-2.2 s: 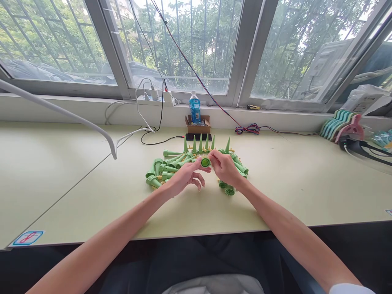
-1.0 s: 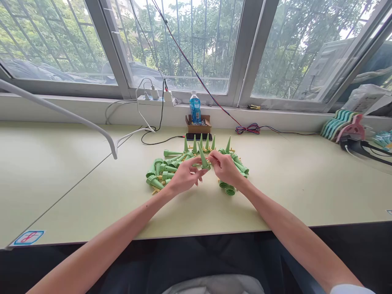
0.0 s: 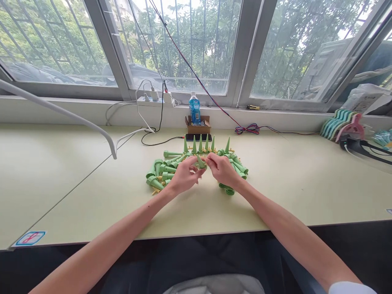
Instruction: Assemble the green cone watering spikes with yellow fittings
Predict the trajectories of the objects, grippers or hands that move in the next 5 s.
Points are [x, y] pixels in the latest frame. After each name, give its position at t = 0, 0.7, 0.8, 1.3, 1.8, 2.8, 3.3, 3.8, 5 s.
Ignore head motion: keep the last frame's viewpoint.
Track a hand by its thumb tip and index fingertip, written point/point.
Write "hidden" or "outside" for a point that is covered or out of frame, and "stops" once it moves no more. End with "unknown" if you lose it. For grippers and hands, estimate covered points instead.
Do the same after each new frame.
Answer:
green cone watering spike with yellow fitting: [201, 163] [202, 164] [202, 164] [204, 166] [206, 171] [204, 170] [202, 162] stops
left hand: [209, 170]/[209, 162] [204, 159]/[204, 167] [203, 160]/[204, 166] [204, 162]/[205, 167] [208, 167]/[203, 166] [205, 161]/[200, 154] [198, 155]/[206, 178] [200, 156]/[209, 172] [208, 169]/[204, 169]

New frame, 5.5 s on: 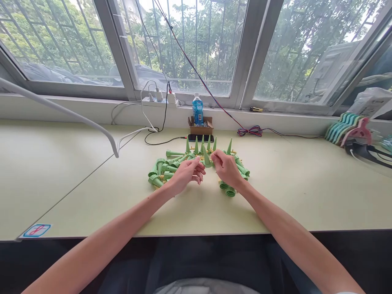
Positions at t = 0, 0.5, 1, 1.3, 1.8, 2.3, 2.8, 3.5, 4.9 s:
green cone watering spike with yellow fitting: [207, 159] [204, 163] [204, 164] [208, 168] [203, 165] [205, 162] [203, 163] [205, 165] [204, 160]
left hand: [203, 156]/[203, 170] [205, 158]/[209, 182] [204, 157]/[206, 174] [206, 160]/[205, 173] [212, 172]/[205, 166] [211, 172]/[203, 165] [202, 155]/[205, 178] [205, 159]/[207, 167] [211, 167]/[207, 166]

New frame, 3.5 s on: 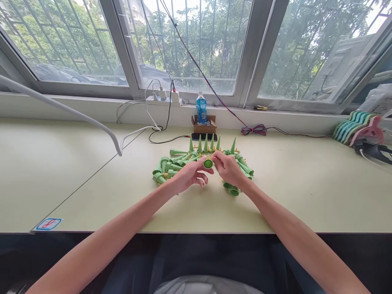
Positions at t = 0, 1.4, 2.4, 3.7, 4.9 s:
left hand: [209, 158]/[211, 165] [215, 165]/[210, 165] [207, 157]/[211, 170] [217, 170]/[209, 159] [206, 156]/[212, 170]

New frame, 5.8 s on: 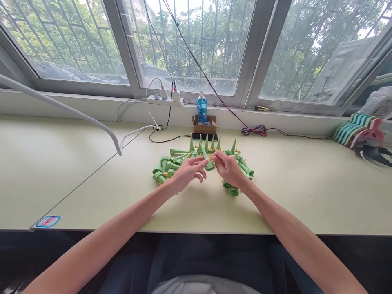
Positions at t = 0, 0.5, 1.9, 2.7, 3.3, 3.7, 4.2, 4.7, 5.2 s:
left hand: [211, 162]/[208, 166] [213, 165]/[212, 164] [207, 154]/[211, 168] [211, 160]/[210, 161] [214, 168]/[210, 159] [214, 168]/[209, 158] [211, 169]/[209, 159] [212, 169]/[210, 158] [212, 159]/[208, 156]

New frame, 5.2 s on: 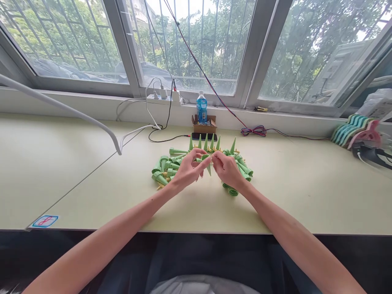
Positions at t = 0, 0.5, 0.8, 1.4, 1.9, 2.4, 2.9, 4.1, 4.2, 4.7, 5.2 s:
left hand: [211, 159]/[207, 156] [203, 151]/[204, 176] [204, 153]/[212, 178] [206, 155]/[213, 172] [209, 158]/[215, 167] [212, 164]/[212, 169] [211, 167]/[213, 165] [205, 154]/[208, 169] [205, 154]/[209, 172] [210, 159]/[208, 170] [213, 166]/[205, 164]

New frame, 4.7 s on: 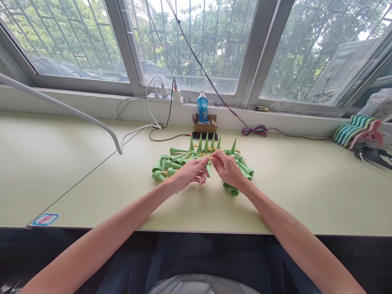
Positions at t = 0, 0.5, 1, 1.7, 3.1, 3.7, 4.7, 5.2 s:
left hand: [211, 158]/[209, 169] [214, 165]/[205, 164] [212, 158]/[207, 160] [205, 154]/[210, 176] [213, 168]/[212, 168] [214, 167]/[211, 164] [211, 158]/[211, 170] [213, 162]/[205, 165]

